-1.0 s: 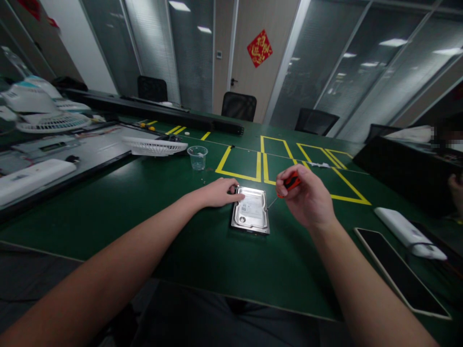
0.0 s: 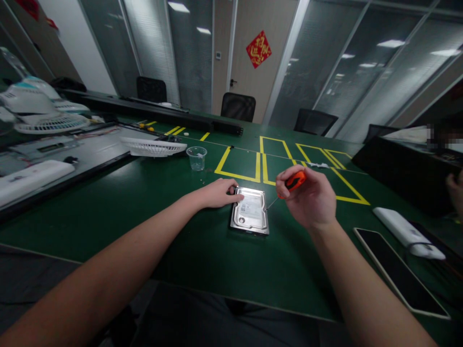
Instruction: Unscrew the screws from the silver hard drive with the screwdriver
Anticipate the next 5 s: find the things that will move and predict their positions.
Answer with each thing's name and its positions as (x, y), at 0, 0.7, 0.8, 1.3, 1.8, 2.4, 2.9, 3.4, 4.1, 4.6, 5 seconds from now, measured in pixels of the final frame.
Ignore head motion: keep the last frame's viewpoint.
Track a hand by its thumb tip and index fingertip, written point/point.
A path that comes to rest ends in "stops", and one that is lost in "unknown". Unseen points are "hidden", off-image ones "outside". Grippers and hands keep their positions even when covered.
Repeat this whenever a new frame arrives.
orange and black screwdriver: (289, 186) (282, 192) (282, 192) (284, 191) (284, 190) (283, 189) (284, 189) (288, 186) (288, 186) (283, 188) (274, 197)
right hand: (306, 167)/(288, 177) (296, 169)/(288, 179) (294, 171)/(290, 180) (292, 171)/(292, 180) (292, 171)/(290, 180) (288, 173)/(286, 183) (291, 172)/(285, 180) (302, 168)/(292, 181) (298, 172)/(293, 180) (291, 173)/(288, 182) (275, 184)/(270, 191)

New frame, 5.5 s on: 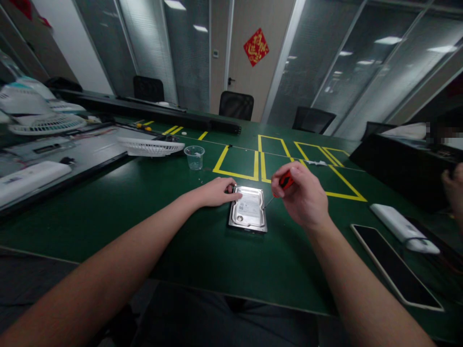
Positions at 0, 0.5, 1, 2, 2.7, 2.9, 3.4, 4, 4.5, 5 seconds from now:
right hand: (291, 168)/(282, 176) (294, 167)/(287, 174) (297, 166)/(289, 170) (299, 166)/(290, 171) (292, 169)/(293, 169) (303, 166)/(291, 173) (289, 171)/(295, 175) (301, 165)/(289, 173) (291, 170)/(298, 172) (301, 167)/(292, 173)

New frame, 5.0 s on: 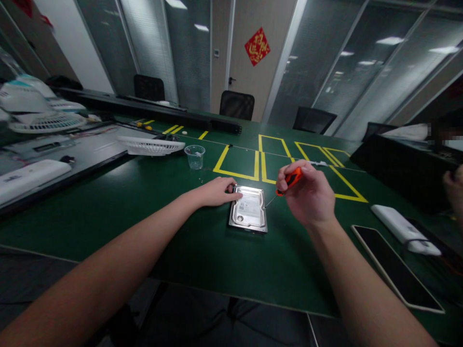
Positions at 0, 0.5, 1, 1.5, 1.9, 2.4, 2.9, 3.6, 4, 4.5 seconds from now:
right hand: (303, 167)/(293, 173) (293, 170)/(299, 173) (306, 166)/(294, 175) (295, 171)/(299, 174) (295, 170)/(297, 170) (307, 163)/(297, 177) (296, 171)/(298, 176) (296, 170)/(298, 174) (298, 167)/(291, 177) (304, 165)/(297, 181)

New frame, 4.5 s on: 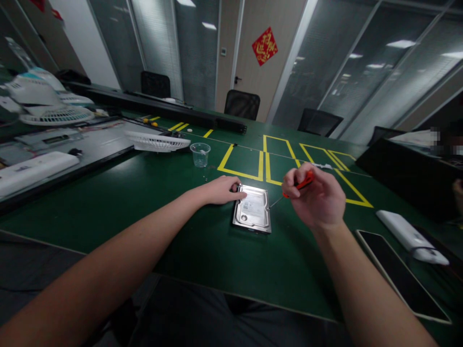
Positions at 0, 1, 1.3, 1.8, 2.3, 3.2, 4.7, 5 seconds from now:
right hand: (313, 167)/(306, 182) (306, 172)/(304, 178) (304, 172)/(303, 178) (301, 172)/(302, 178) (304, 171)/(297, 180) (309, 169)/(298, 179) stops

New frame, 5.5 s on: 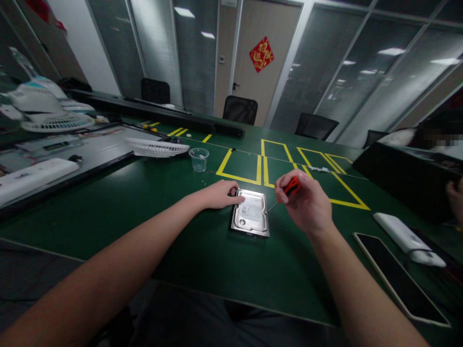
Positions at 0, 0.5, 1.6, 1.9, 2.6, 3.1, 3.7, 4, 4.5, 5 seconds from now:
right hand: (298, 174)/(287, 185) (299, 173)/(288, 182) (305, 174)/(291, 180) (301, 174)/(289, 178) (296, 178)/(296, 181) (307, 173)/(293, 179) (299, 177)/(291, 180) (298, 177)/(294, 181) (298, 176)/(294, 181) (298, 176)/(300, 185)

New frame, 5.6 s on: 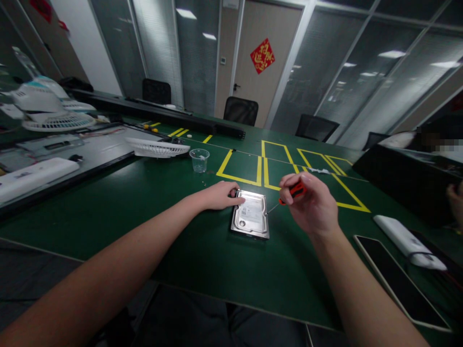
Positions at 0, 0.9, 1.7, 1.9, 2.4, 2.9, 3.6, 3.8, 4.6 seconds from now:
right hand: (301, 176)/(290, 185) (301, 176)/(297, 188) (304, 176)/(295, 189) (302, 175)/(292, 186) (297, 177)/(297, 186) (309, 172)/(295, 184) (302, 176)/(296, 184) (301, 176)/(298, 184) (305, 176)/(295, 187)

